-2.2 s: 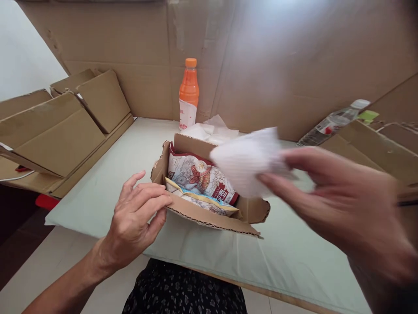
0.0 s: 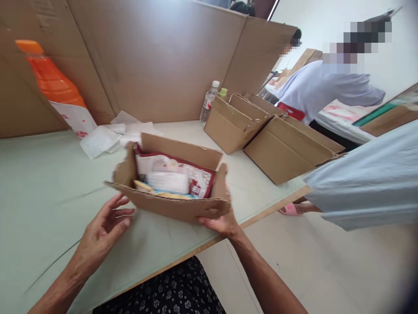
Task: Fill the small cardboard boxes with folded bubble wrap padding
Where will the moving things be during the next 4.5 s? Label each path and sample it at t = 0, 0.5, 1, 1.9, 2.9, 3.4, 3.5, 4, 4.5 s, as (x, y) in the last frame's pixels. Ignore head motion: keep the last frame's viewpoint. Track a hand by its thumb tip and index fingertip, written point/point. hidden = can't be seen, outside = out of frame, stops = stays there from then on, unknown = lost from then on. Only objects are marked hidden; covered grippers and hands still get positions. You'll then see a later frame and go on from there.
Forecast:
cardboard box with snack packets: (173, 183) (279, 163) (234, 160) stops
cardboard box with tissue packs: hidden hidden hidden hidden (9, 218) (106, 153) (108, 153) (104, 154) (101, 152)
left hand: (130, 216)/(125, 199) (147, 221)/(147, 214) (144, 229)/(148, 221) unknown
right hand: (198, 219)/(217, 177) (272, 186)/(304, 177) (258, 200)/(269, 191) (91, 292)/(68, 297) (119, 226)/(110, 198) (157, 153)/(154, 148) unknown

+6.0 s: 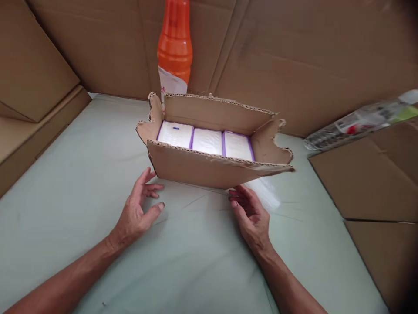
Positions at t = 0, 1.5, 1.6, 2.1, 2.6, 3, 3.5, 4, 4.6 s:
bubble wrap strip: (266, 194) (235, 241) (235, 243) (248, 259) (247, 243) (243, 265) (236, 276) (233, 300) (223, 273)
left hand: (161, 201)/(149, 167) (209, 313)/outside (207, 313)/(230, 313) (218, 302)/(231, 305) (223, 273)/(233, 251) (214, 285)/(226, 266) (219, 308)/(236, 291) outside/(233, 301) (211, 236)/(232, 223)
right hand: (235, 200)/(237, 184) (254, 190)/(255, 178) (251, 193)/(258, 176) (272, 288)/(257, 257) (244, 299)/(236, 282) outside/(268, 310) outside/(249, 304) outside/(239, 305) (242, 301)/(233, 288)

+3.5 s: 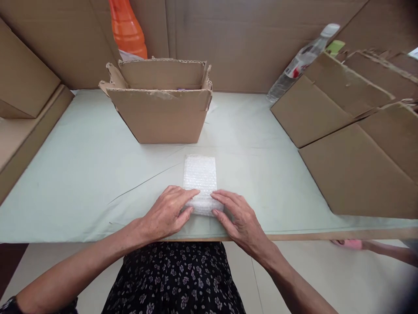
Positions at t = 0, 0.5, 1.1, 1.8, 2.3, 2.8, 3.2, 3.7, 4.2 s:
bubble wrap strip: (201, 185) (198, 197) (194, 188) (191, 199) (192, 194) (195, 194) (194, 196) (194, 192) (197, 192)
left hand: (191, 205)/(201, 193) (187, 210)/(197, 195) (169, 149)/(177, 133) (183, 183)/(193, 172) (162, 199)/(165, 179) (154, 198)/(155, 178) (154, 201)/(153, 183) (202, 206)/(207, 198) (227, 201)/(225, 185)
right hand: (216, 209)/(210, 198) (211, 212)/(204, 202) (210, 203)/(201, 195) (204, 219)/(196, 210) (251, 189)/(248, 186) (239, 202)/(238, 198) (236, 202)/(251, 179) (245, 202)/(242, 196) (243, 206)/(240, 197)

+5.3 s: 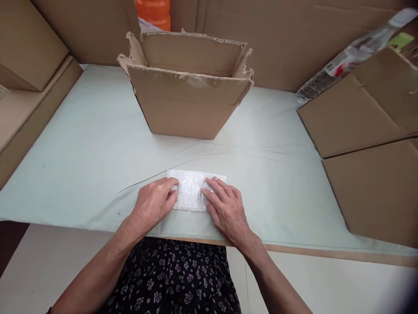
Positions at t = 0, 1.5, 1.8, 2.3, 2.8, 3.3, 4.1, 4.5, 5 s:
cardboard box with tissue packs: (186, 90) (186, 90) (186, 90) (186, 90) (191, 88) (188, 99) (287, 128) (302, 120) (306, 116)
bubble wrap strip: (194, 190) (207, 166) outside (189, 74) (188, 55) (192, 64) (386, 101) (411, 103) (398, 113)
left hand: (173, 190)/(178, 186) (167, 164)/(175, 168) (132, 28)/(155, 26) (150, 74)/(162, 76) (139, 19)/(146, 45) (164, 106)/(151, 85) (280, 111)/(273, 87) (300, 141)/(297, 124) (288, 162)/(294, 144)
right hand: (209, 199)/(201, 192) (243, 176)/(237, 170) (268, 54)/(255, 40) (228, 86)/(218, 86) (258, 25)/(246, 60) (224, 113)/(230, 96) (315, 174)/(344, 156) (312, 173)/(324, 156) (309, 172)/(306, 161)

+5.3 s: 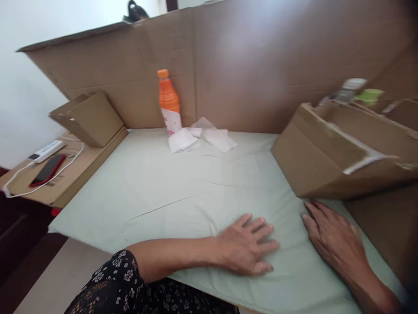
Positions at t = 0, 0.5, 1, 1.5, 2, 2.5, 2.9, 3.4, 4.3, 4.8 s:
cardboard box with white carton: (90, 119) (90, 119) (91, 116) (116, 157) (136, 179) (152, 171) (146, 170) (149, 168) (154, 160) (171, 147)
bubble wrap strip: (182, 140) (182, 140) (182, 140) (182, 140) (182, 140) (180, 135) (222, 156) (224, 168) (224, 168) (239, 177)
left hand: (273, 270)/(278, 244) (141, 162)/(147, 156) (83, 112)/(80, 112) (82, 168)/(79, 168) (119, 195)/(118, 190) (130, 193)/(129, 193) (130, 192)/(127, 191) (129, 194)/(127, 192) (142, 190)/(139, 186) (153, 173)/(154, 172)
right hand: (303, 214)/(299, 204) (177, 222)/(174, 203) (149, 228)/(142, 221) (160, 212)/(161, 193) (163, 206)/(164, 185) (184, 140)/(183, 138) (226, 150)/(227, 150) (182, 199)/(185, 173) (190, 183)/(190, 165) (213, 174)/(211, 166)

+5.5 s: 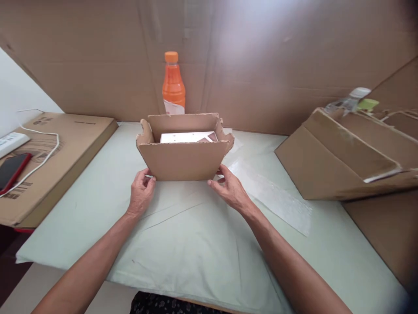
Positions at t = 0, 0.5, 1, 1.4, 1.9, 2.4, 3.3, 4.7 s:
bubble wrap strip: (274, 197) (274, 197) (274, 197) (276, 205) (313, 242) (260, 232) (235, 199) (232, 173)
bubble wrap strip: (221, 172) (221, 172) (221, 172) (221, 172) (231, 215) (191, 265) (190, 269) (241, 230)
left hand: (155, 177)/(153, 171) (156, 180)/(152, 166) (159, 195)/(161, 186) (231, 206)/(229, 192) (224, 215)/(221, 217) (185, 259)/(180, 247) (186, 272)/(188, 256) (251, 287)/(244, 268)
right hand: (211, 181)/(212, 165) (230, 189)/(227, 176) (262, 191)/(258, 184) (279, 201)/(277, 203) (285, 215)/(283, 218) (254, 215)/(254, 210) (235, 181)/(233, 171) (250, 199)/(239, 189)

